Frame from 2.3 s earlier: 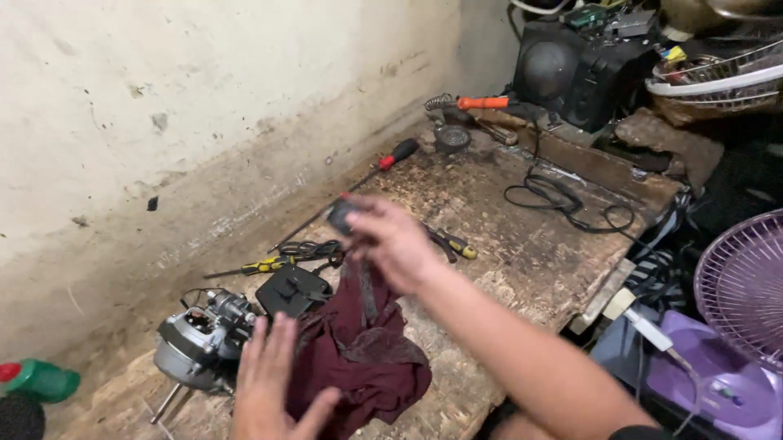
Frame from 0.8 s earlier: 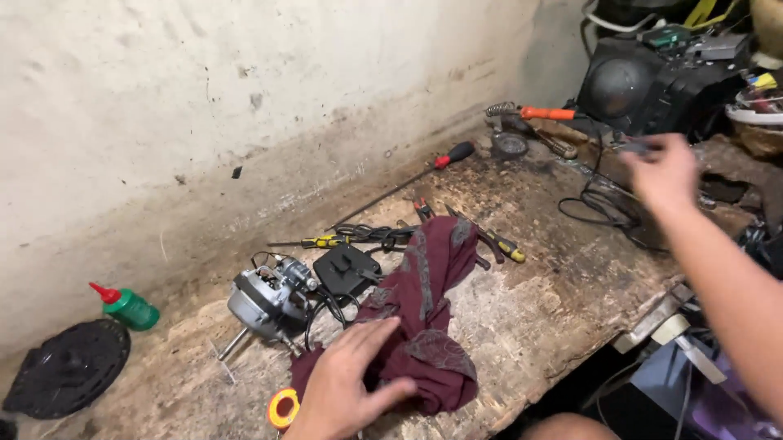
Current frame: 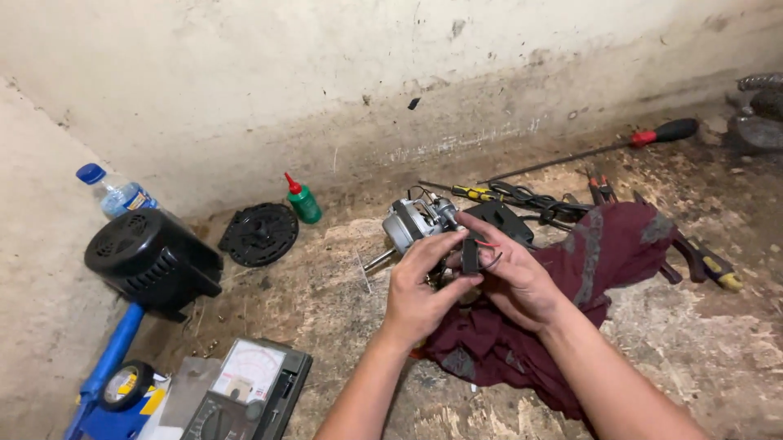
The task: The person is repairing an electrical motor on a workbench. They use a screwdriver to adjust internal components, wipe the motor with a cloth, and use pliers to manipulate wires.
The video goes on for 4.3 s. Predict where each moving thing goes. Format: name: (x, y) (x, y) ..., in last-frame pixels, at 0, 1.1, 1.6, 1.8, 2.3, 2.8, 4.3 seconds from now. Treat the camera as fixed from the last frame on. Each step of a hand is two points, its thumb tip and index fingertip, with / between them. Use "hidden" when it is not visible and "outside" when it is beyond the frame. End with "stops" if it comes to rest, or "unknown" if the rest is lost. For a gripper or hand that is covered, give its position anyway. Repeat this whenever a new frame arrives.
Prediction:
maroon cloth: (557, 299) (529, 300) (535, 297) (533, 309) (536, 302) (525, 303) (539, 304)
black capacitor with red wires: (470, 255) (450, 260) (452, 265) (451, 260) (471, 266) (455, 259) (471, 270)
left hand: (482, 283)/(464, 235) (461, 277)/(450, 249) (461, 277)/(450, 248) (461, 276)/(449, 247) (478, 285)/(470, 256) (468, 276)/(451, 241) (483, 290)/(471, 249)
right hand: (482, 255)/(463, 220) (480, 267)/(464, 246) (475, 274)/(466, 255) (476, 266)/(472, 253) (478, 258)/(473, 257) (533, 243)/(517, 231) (481, 252)/(479, 246)

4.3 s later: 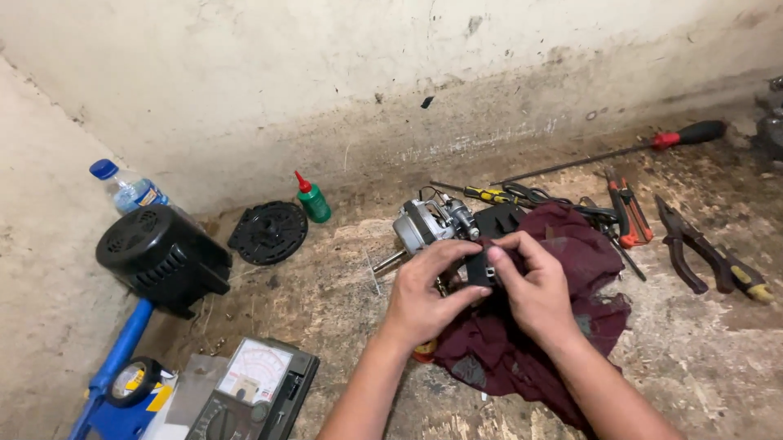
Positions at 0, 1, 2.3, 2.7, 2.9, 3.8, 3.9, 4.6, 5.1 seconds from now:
maroon cloth: (551, 306) (547, 290) (696, 287) stops
black capacitor with red wires: (480, 269) (430, 229) (418, 247) (455, 267) (466, 280) (448, 279) (450, 281) (411, 258) (407, 267)
yellow-handled blade tool: (746, 277) (746, 277) (551, 247) (488, 241) (490, 249) (480, 249) (478, 249) (498, 243) (465, 265)
left hand: (492, 290)/(480, 248) (439, 245)/(445, 230) (400, 236)/(414, 227) (447, 247)/(455, 255) (470, 262)/(469, 271) (457, 255)/(462, 269) (458, 257)/(463, 271) (432, 244)/(438, 241) (424, 245)/(423, 234)
right hand: (490, 251)/(488, 244) (480, 297)/(481, 254) (557, 264)/(569, 257) (470, 256)/(483, 250) (477, 259)/(479, 252) (472, 256)/(468, 262) (472, 258)/(465, 259) (489, 249)/(481, 251) (460, 278)/(455, 261)

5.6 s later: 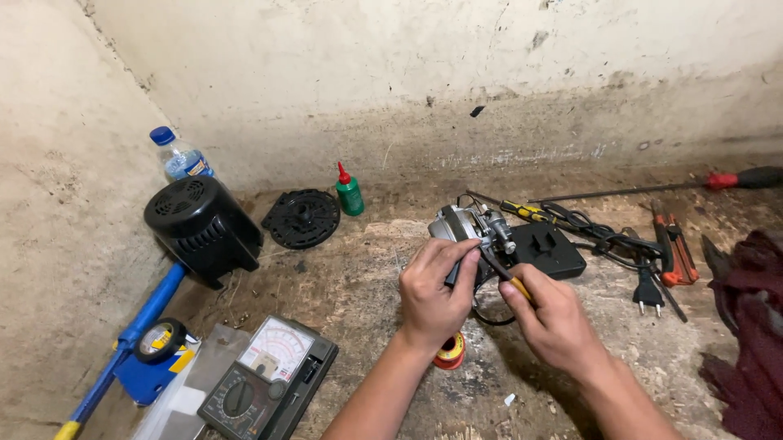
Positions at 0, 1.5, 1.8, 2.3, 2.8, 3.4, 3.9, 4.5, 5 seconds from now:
black capacitor with red wires: (453, 274) (451, 273) (452, 273) (449, 272) (453, 269) (458, 267) (465, 282) (464, 288) (457, 271)
yellow-handled blade tool: (511, 279) (505, 279) (507, 281) (505, 281) (558, 244) (530, 262) (512, 269) stops
left hand: (476, 253)/(476, 240) (471, 252)/(473, 246) (473, 253)/(475, 246) (472, 253)/(474, 246) (515, 285)/(521, 282) (469, 248)/(473, 242) (473, 247)/(481, 245) (474, 258)/(483, 259) (474, 259)/(475, 255)
right hand: (504, 290)/(510, 292) (501, 291)/(506, 292) (505, 292)/(509, 296) (502, 292)/(506, 294) (555, 252)/(567, 275) (520, 267)/(516, 260) (506, 278)/(508, 272) (506, 285)/(509, 282) (509, 286)/(514, 290)

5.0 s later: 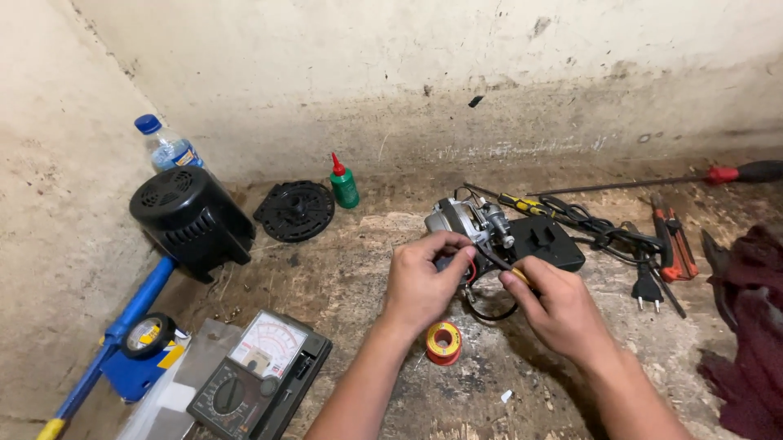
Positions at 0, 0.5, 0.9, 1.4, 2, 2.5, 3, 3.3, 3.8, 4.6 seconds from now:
black capacitor with red wires: (455, 265) (454, 266) (454, 264) (453, 265) (454, 266) (457, 265) (456, 268) (462, 276) (473, 275) (496, 292)
yellow-handled blade tool: (508, 268) (507, 268) (505, 268) (504, 268) (504, 268) (506, 269) (506, 268) (513, 275) (738, 221) (533, 252)
left hand: (473, 253)/(474, 248) (468, 252)/(474, 249) (466, 252)/(473, 248) (467, 248)/(471, 249) (467, 246)/(470, 249) (470, 248)/(473, 250) (470, 250)/(473, 251) (476, 255)/(479, 255) (492, 265)/(494, 261) (515, 284)/(505, 267)
right hand: (507, 280)/(513, 284) (505, 280)/(505, 281) (503, 279)/(503, 278) (502, 282)/(504, 275) (501, 283)/(504, 275) (505, 283)/(514, 285) (505, 282)/(515, 281) (509, 280)/(526, 284) (730, 220)/(714, 223) (523, 262)/(513, 265)

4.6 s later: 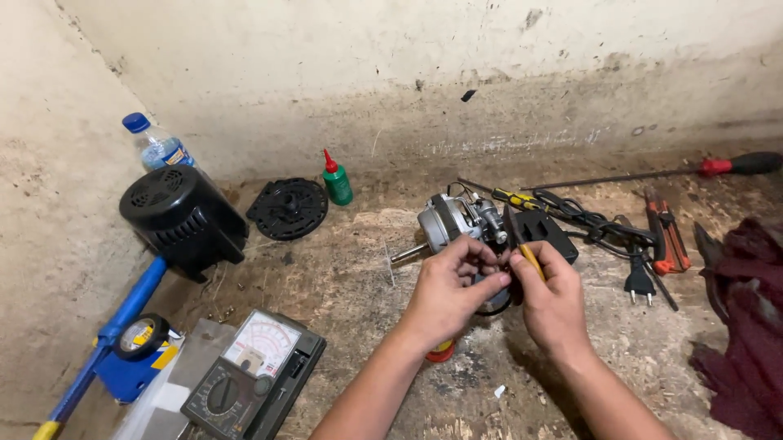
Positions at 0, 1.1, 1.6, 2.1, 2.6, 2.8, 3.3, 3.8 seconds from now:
black capacitor with red wires: (487, 288) (426, 246) (431, 252) stops
yellow-handled blade tool: (524, 248) (506, 254) (494, 257) (494, 260) (484, 261) (486, 261) (490, 263) (494, 264)
left hand: (505, 281)/(495, 264) (449, 237)/(448, 235) (461, 245)/(461, 245) (458, 244)/(461, 243) stops
right hand: (514, 258)/(504, 261) (500, 264)/(501, 263) (490, 269)/(492, 264) (492, 277)/(511, 285) (485, 277)/(499, 281) (487, 276)/(497, 276) (489, 277)/(510, 287) (492, 279)/(514, 288)

